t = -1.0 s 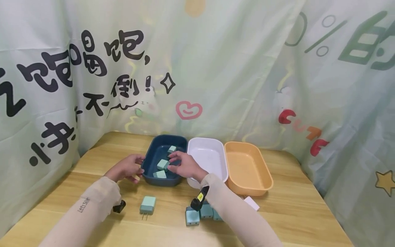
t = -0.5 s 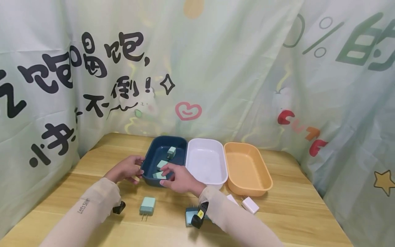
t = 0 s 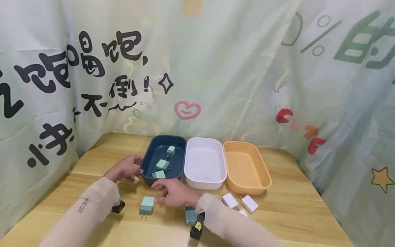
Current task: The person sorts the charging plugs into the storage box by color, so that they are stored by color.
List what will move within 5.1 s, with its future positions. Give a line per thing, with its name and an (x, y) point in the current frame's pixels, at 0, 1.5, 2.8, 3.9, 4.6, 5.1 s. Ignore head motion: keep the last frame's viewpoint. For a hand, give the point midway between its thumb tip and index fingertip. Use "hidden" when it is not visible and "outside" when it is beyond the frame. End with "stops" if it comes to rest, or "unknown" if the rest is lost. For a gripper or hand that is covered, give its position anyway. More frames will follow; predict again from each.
mint green charger plug: (147, 204) (147, 205) (152, 189) (157, 169) (167, 164) (169, 165)
right hand: (155, 196) (147, 207) (152, 192) (158, 170) (167, 165) (170, 165)

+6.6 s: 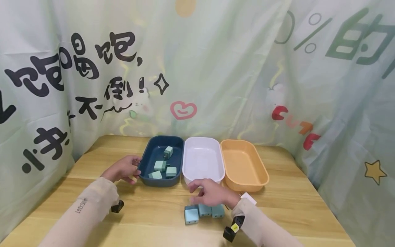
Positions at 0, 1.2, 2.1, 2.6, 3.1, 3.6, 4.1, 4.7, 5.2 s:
light blue charger plug: (191, 215) (191, 215) (190, 202) (192, 192) (192, 179) (192, 169) (193, 162) (194, 159) (195, 157)
right hand: (191, 196) (194, 217) (193, 204) (195, 193) (195, 181) (195, 172) (196, 163) (197, 159) (198, 157)

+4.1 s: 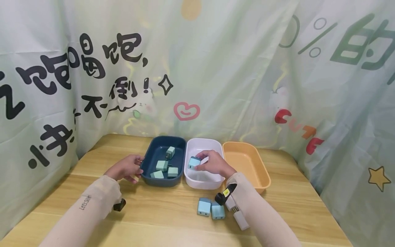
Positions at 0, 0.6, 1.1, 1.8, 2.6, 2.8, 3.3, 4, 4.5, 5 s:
right hand: (198, 164) (199, 160) (200, 158) (202, 158) (207, 160) (209, 163) (216, 182) (223, 207) (222, 212) (221, 211)

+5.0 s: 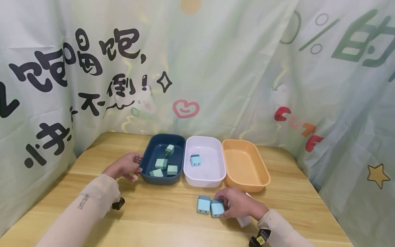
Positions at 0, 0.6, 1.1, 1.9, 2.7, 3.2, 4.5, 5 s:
light blue charger plug: (217, 209) (217, 200) (216, 192) (212, 173) (208, 163) (205, 158) (206, 156) (207, 161)
right hand: (221, 210) (221, 201) (221, 194) (216, 176) (211, 165) (209, 159) (210, 157) (213, 155)

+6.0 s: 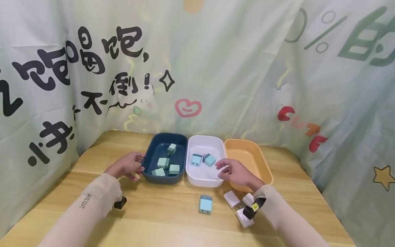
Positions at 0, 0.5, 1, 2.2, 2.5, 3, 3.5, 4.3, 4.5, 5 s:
light blue charger plug: (206, 204) (206, 204) (206, 204) (205, 203) (205, 199) (206, 189) (204, 178) (201, 166) stops
right hand: (220, 173) (219, 190) (215, 203) (209, 207) (209, 203) (210, 194) (208, 182) (205, 169) stops

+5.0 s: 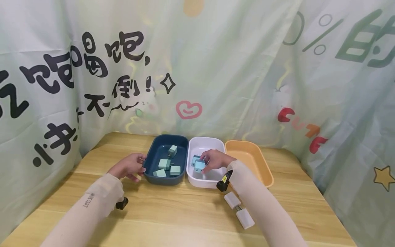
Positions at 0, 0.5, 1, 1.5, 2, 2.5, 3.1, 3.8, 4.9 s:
light blue charger plug: (200, 165) (201, 167) (197, 173) stops
white charger plug: (251, 202) (251, 202) (251, 202) (251, 202) (251, 202) (251, 202) (250, 204) (252, 210) (251, 183)
right hand: (205, 168) (206, 169) (205, 162) (221, 162) (249, 181) (264, 202) (256, 205) (259, 212) (257, 186)

